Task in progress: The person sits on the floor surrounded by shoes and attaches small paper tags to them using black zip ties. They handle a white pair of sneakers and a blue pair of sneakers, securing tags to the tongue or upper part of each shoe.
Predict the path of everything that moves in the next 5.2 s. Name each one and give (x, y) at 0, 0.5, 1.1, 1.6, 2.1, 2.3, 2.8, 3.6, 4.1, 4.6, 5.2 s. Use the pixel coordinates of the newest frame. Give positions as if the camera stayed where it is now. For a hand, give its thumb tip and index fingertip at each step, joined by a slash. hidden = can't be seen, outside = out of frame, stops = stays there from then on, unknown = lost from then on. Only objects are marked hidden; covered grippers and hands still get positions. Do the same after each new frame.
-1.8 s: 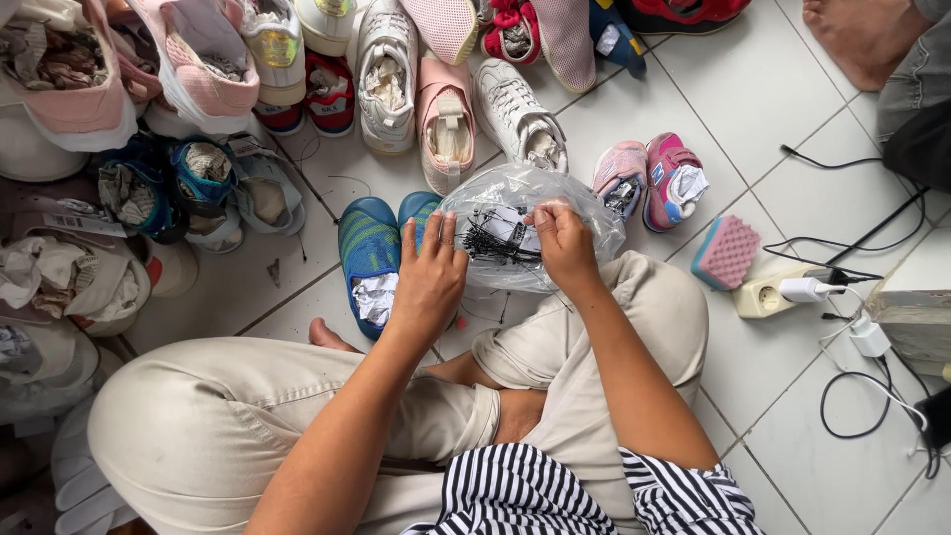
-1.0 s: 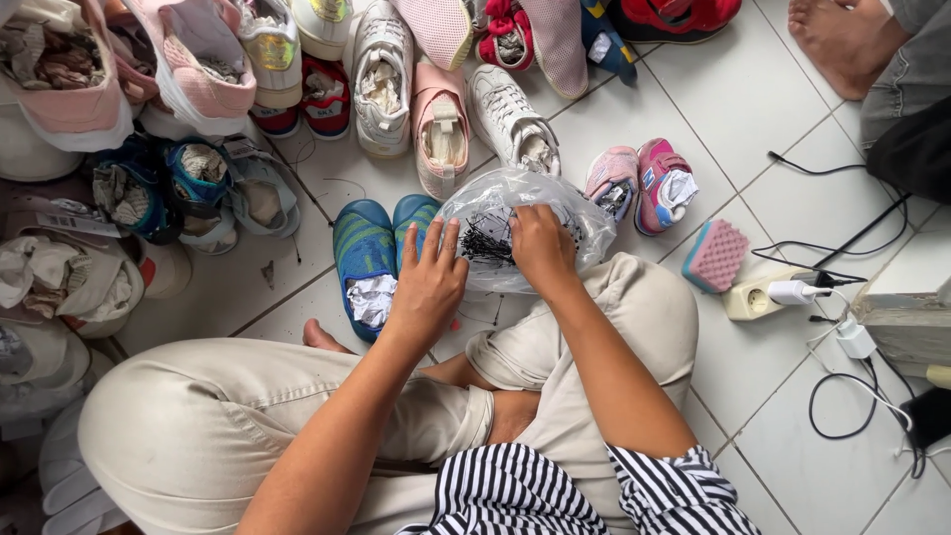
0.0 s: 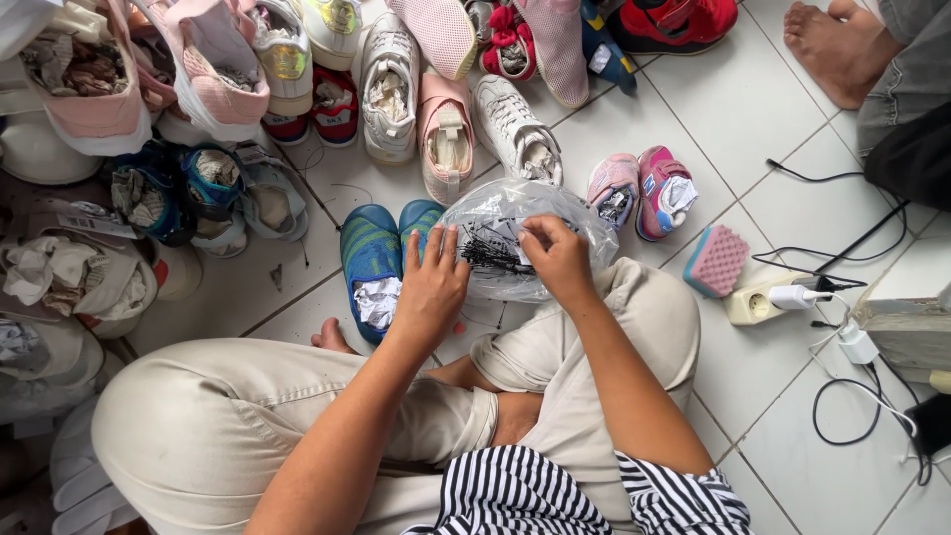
clear plastic bag of tags and ties: (526, 239) (526, 239) (526, 239) (526, 239) (526, 239) (526, 239) (526, 239) (526, 239) (526, 239) (526, 239) (544, 222)
small white paper tag: (526, 238) (511, 253) (473, 272) (467, 271) (493, 326) (493, 328) (475, 298) (486, 299) (467, 273) (443, 297) (456, 297)
thin black zip tie: hidden hidden hidden hidden (481, 255) (516, 263) (535, 257) (537, 295) (502, 295) (452, 282) (491, 303)
left hand: (455, 270)/(458, 269) (477, 274)/(469, 273) (475, 258)/(480, 254) (465, 251)/(471, 250) (506, 308)/(509, 308) (507, 314)/(510, 314) (486, 275)/(497, 281) (479, 283)/(489, 265) (466, 267)/(478, 247) (439, 278)/(429, 238) (454, 292)/(454, 289)
right hand: (520, 235)/(521, 227) (526, 260)/(526, 271) (485, 290)/(485, 299) (528, 247)/(538, 219) (501, 254)/(491, 244) (523, 243)/(518, 238) (560, 233)/(553, 228) (546, 253)/(534, 256) (538, 253)/(529, 253) (458, 284)/(450, 282) (482, 261)/(474, 261)

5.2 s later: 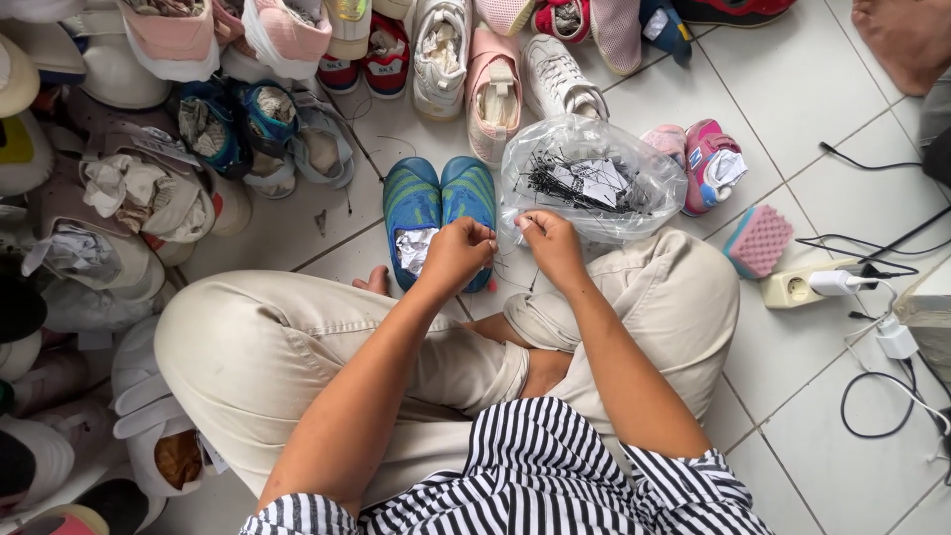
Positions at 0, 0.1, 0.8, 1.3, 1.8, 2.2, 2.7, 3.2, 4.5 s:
thin black zip tie: (529, 262) (530, 263) (490, 252) (488, 273) stops
left hand: (494, 247)/(494, 244) (496, 243)/(495, 240) (490, 248)/(484, 248) (463, 283)/(447, 277) (461, 282)/(457, 277) (461, 282)/(460, 278) (460, 274)/(459, 271) stops
right hand: (522, 220)/(514, 220) (516, 228)/(510, 229) (490, 259)/(488, 248) (509, 275)/(503, 272) (495, 276)/(501, 279) (492, 274)/(498, 278) (498, 275)/(504, 278) (497, 273)/(504, 278) (491, 271)/(503, 275)

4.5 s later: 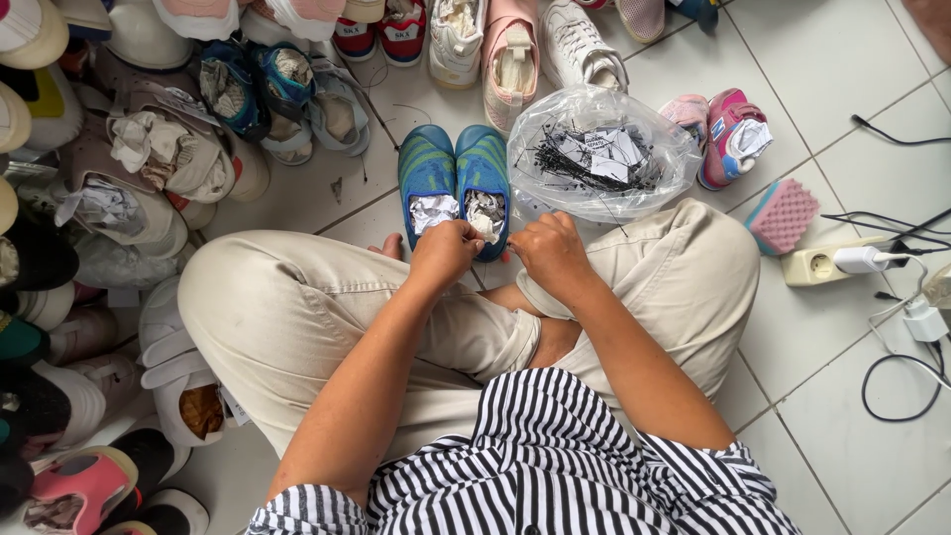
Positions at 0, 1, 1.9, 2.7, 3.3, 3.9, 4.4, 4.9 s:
small white paper tag: hidden hidden hidden hidden hidden hidden (489, 224) (509, 236)
thin black zip tie: (498, 244) (500, 243) (507, 244) (507, 244) (508, 245) (505, 243) (498, 226) (509, 219)
left hand: (476, 241)/(478, 241) (477, 237)/(476, 246) (486, 239)/(486, 254) (487, 241)/(488, 256) (490, 245)/(492, 255) (489, 242)/(487, 244) (480, 228)/(477, 235) (491, 213)/(489, 217)
right hand: (504, 244)/(516, 249) (511, 246)/(518, 250) (523, 246)/(529, 251) (527, 244)/(530, 248) (525, 245)/(527, 250) (519, 244)/(521, 246) (511, 228)/(511, 224) (519, 217)/(518, 202)

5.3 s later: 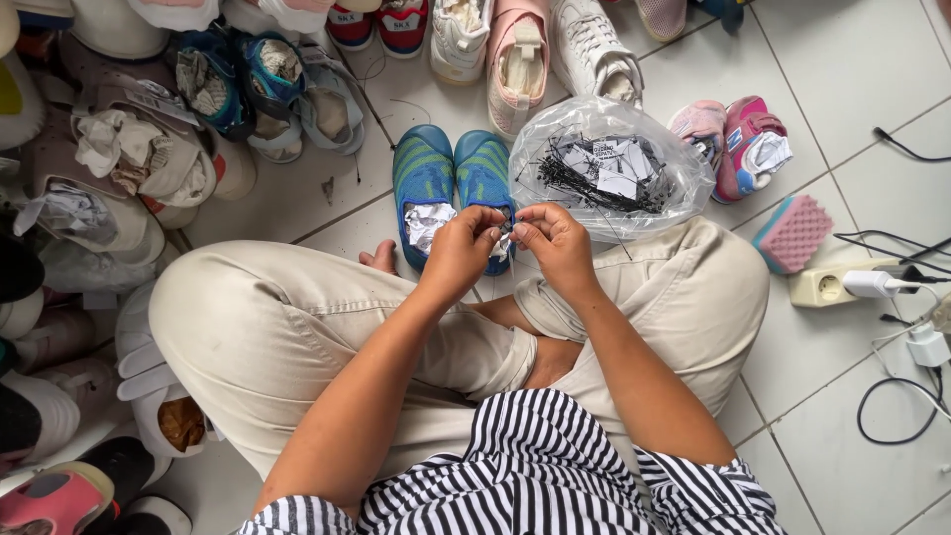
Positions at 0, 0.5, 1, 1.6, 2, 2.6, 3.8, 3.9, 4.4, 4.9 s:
small white paper tag: (502, 245) (502, 245) (502, 247) (501, 248) (501, 248) hidden (495, 266) (495, 266) (499, 272) (504, 278)
left hand: (494, 227)/(499, 219) (495, 225)/(501, 223) (494, 227)/(500, 229) (491, 231)/(492, 238) (491, 233)/(491, 243) (486, 236)/(490, 246) (439, 212)/(400, 208) (434, 199)/(402, 206) (428, 203)/(398, 208) (419, 204)/(387, 222)
right hand: (517, 223)/(518, 215) (512, 224)/(509, 217) (511, 227)/(509, 220) (506, 226)/(500, 223) (508, 225)/(505, 225) (501, 227)/(500, 234) (511, 233)/(514, 241) (511, 232)/(514, 238) (493, 241)/(513, 217) (502, 254)/(499, 229)

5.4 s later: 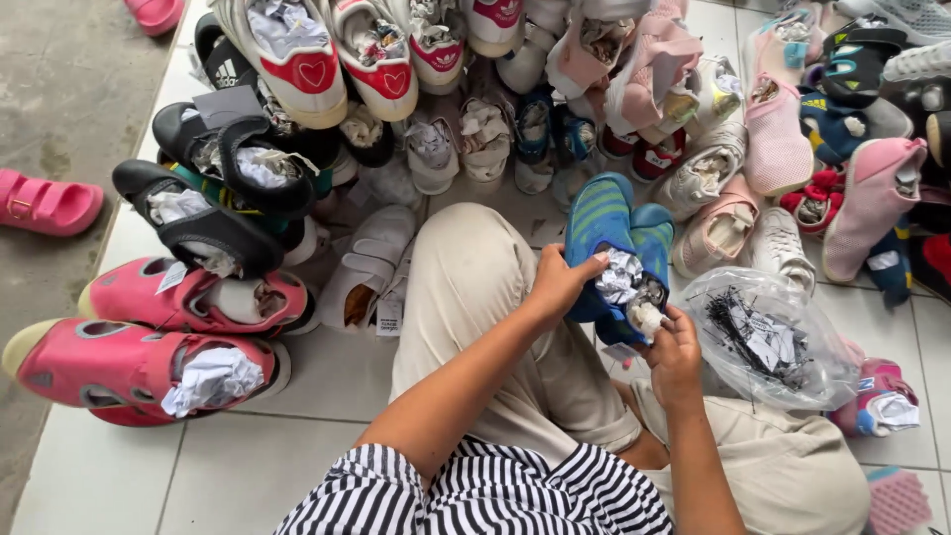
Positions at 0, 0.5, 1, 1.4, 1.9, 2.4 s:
blue slip-on shoe with green stripes: (600, 245) (552, 218) (352, 245) (355, 241) (318, 231) (318, 231)
blue slip-on shoe with green stripes: (642, 275) (609, 241) (404, 282) (411, 287) (376, 292) (376, 292)
small white paper tag: (621, 352) (582, 333) (380, 354) (388, 349) hidden hidden
left hand: (612, 256)/(569, 249) (538, 221)/(509, 202) (348, 250)/(339, 233) (346, 264)/(341, 246) (627, 299)/(635, 275) (677, 339)/(695, 336)
right hand: (658, 326)/(663, 304) (624, 306)/(633, 277) (413, 317)/(417, 314) (418, 353)/(407, 337) (754, 346)/(747, 337) (760, 331)/(760, 326)

